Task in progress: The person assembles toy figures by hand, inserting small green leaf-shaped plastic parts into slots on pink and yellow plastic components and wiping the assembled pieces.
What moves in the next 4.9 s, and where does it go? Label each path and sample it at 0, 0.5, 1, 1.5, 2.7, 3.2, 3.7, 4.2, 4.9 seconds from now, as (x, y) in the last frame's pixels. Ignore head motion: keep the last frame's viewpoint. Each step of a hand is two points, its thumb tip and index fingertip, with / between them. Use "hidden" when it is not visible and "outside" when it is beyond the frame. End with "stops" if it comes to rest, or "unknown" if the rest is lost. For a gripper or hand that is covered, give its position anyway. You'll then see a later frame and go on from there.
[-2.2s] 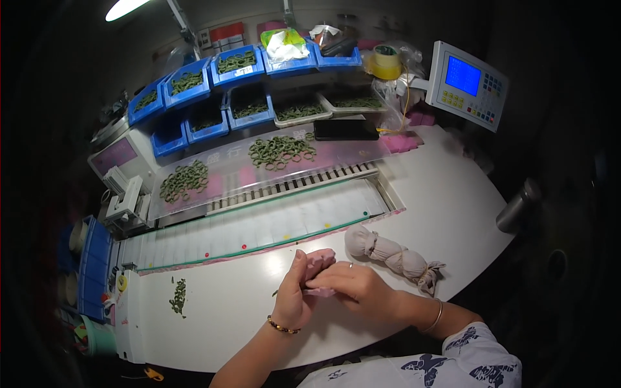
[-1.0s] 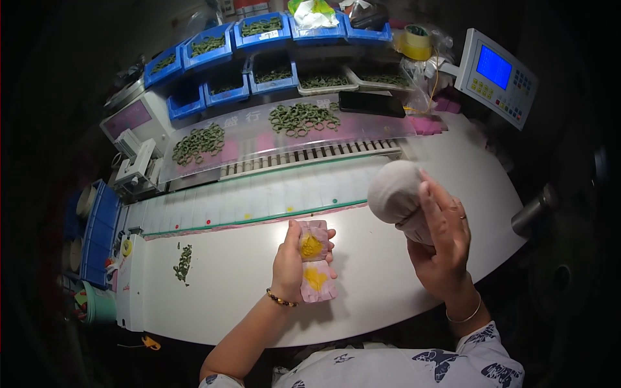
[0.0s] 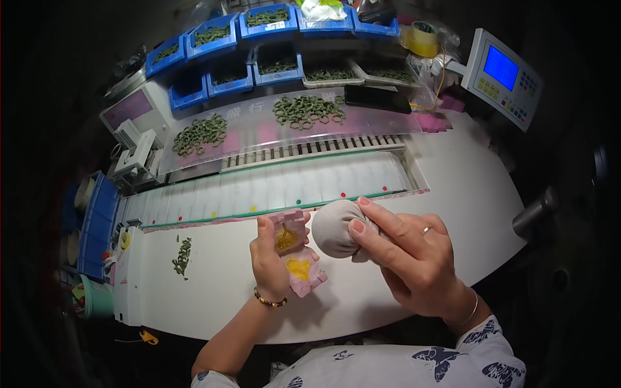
pale pink rubber mold: (295, 254) (276, 254) (247, 230) (292, 236) (222, 185) (189, 182) stops
tied cloth powder pouch: (349, 231) (367, 228) (370, 233) (440, 233) stops
small green scraps: (325, 249) (325, 249) (325, 249) (325, 249) (325, 249) (260, 260) (223, 264) (212, 263) (200, 262)
left hand: (254, 217)/(300, 216) (231, 227)/(280, 221) (215, 217)/(254, 211) (278, 220)/(298, 220) (235, 189)/(218, 181) (350, 347)/(361, 326) (345, 282)/(345, 243) (234, 255)/(220, 222) (392, 148)/(382, 133)
right hand: (383, 254)/(355, 226) (394, 250)/(371, 220) (397, 249)/(370, 225) (385, 233)/(379, 201) (360, 299)/(364, 242) (250, 280)/(241, 234) (232, 269)/(213, 225) (419, 174)/(420, 154) (431, 145)/(446, 131)

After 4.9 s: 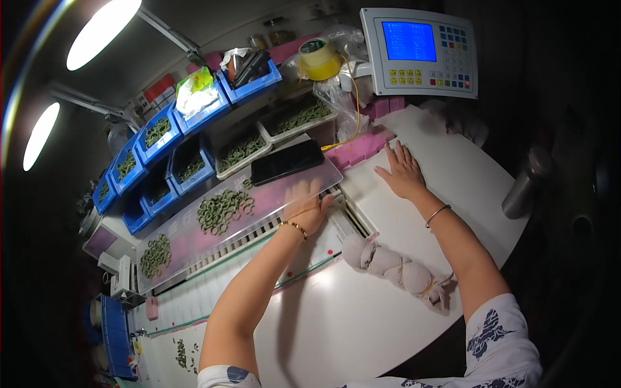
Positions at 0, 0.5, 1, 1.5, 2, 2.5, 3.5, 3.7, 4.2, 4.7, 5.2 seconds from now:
row of pink rubber molds: (354, 150) (345, 157) (368, 168) (385, 207) (328, 279) (264, 329) (219, 341) stops
pale pink rubber mold: hidden hidden hidden hidden hidden (331, 284) (260, 322) (264, 322) (259, 313) (252, 341) (248, 337)
bright pink rubber mold: hidden hidden hidden (404, 188) (365, 246) (311, 301) hidden hidden hidden (293, 311) (293, 311)
green molded ring piece: hidden hidden hidden hidden hidden hidden hidden hidden (252, 318) (239, 337) (256, 348)
left hand: (330, 199)/(317, 185) (336, 165)/(322, 163) (372, 191)/(354, 176) (386, 238)/(368, 219) (322, 308)/(304, 273) (246, 331)/(222, 300) (272, 332)/(266, 298) (277, 340)/(267, 301) (266, 328)/(243, 302) (227, 310)/(243, 319) (219, 308)/(241, 315)
right hand: (377, 169)/(390, 144) (371, 138)/(377, 124) (384, 144)/(388, 133) (401, 175)/(405, 162) (361, 247)/(369, 212) (328, 300)/(328, 256) (260, 351)/(245, 307) (258, 342)/(258, 312) (279, 296)/(269, 279) (264, 356)/(252, 346) (266, 347)/(261, 343)

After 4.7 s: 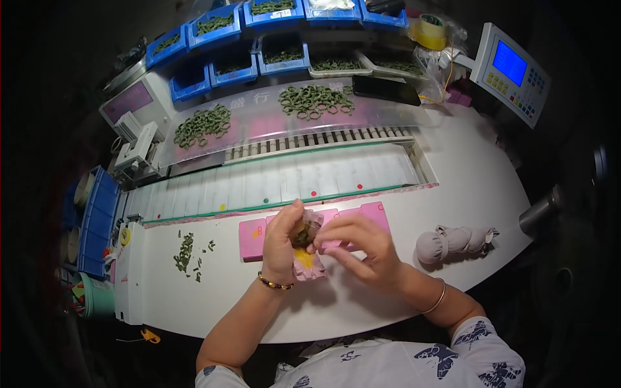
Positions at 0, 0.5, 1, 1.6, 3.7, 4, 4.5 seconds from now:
pale pink rubber mold: (307, 246) (303, 240) (325, 269) (317, 265) (359, 209) (332, 225) (326, 251)
green molded ring piece: (305, 234) (332, 248) (335, 221) (321, 213) hidden hidden hidden
left hand: (293, 201)/(304, 217) (283, 196)/(302, 213) (328, 227)/(340, 230) (322, 221)/(327, 228) (366, 167)/(373, 173) (317, 183)/(337, 191) (305, 220)/(346, 234)
right hand: (326, 264)/(319, 248) (342, 250)/(348, 239) (346, 236)/(351, 227) (348, 237)/(349, 230) (391, 195)/(395, 182) (335, 247)/(336, 230) (339, 288)/(327, 278)

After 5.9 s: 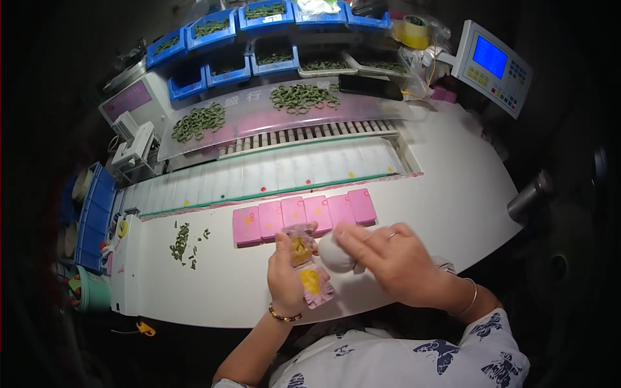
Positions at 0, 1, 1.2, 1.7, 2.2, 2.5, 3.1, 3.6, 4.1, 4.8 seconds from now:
tied cloth powder pouch: (344, 252) (325, 245) (308, 267) (398, 194) (420, 209) stops
pale pink rubber mold: (307, 266) (268, 253) (268, 239) (260, 227) (311, 231) (309, 202) (228, 175) (193, 164) stops
bright pink rubber mold: (361, 207) (361, 207) (361, 207) (361, 207) (361, 207) (361, 207) (359, 206) (357, 197) (321, 200) (327, 195)
left hand: (275, 236)/(311, 230) (234, 257)/(254, 221) (237, 248)/(258, 218) (229, 227)/(262, 214) (305, 248)/(302, 231) (312, 240)/(291, 218) (237, 184)/(226, 176) (284, 181)/(284, 171) (340, 226)/(324, 170) (330, 216)/(314, 194)
right hand: (366, 263)/(341, 230) (348, 271)/(315, 252) (338, 281)/(307, 268) (408, 207)/(395, 182) (323, 253)/(320, 228) (336, 232)/(340, 214) (352, 225)/(352, 176) (354, 223)/(352, 165) (316, 229)/(322, 192) (339, 194)/(326, 172)

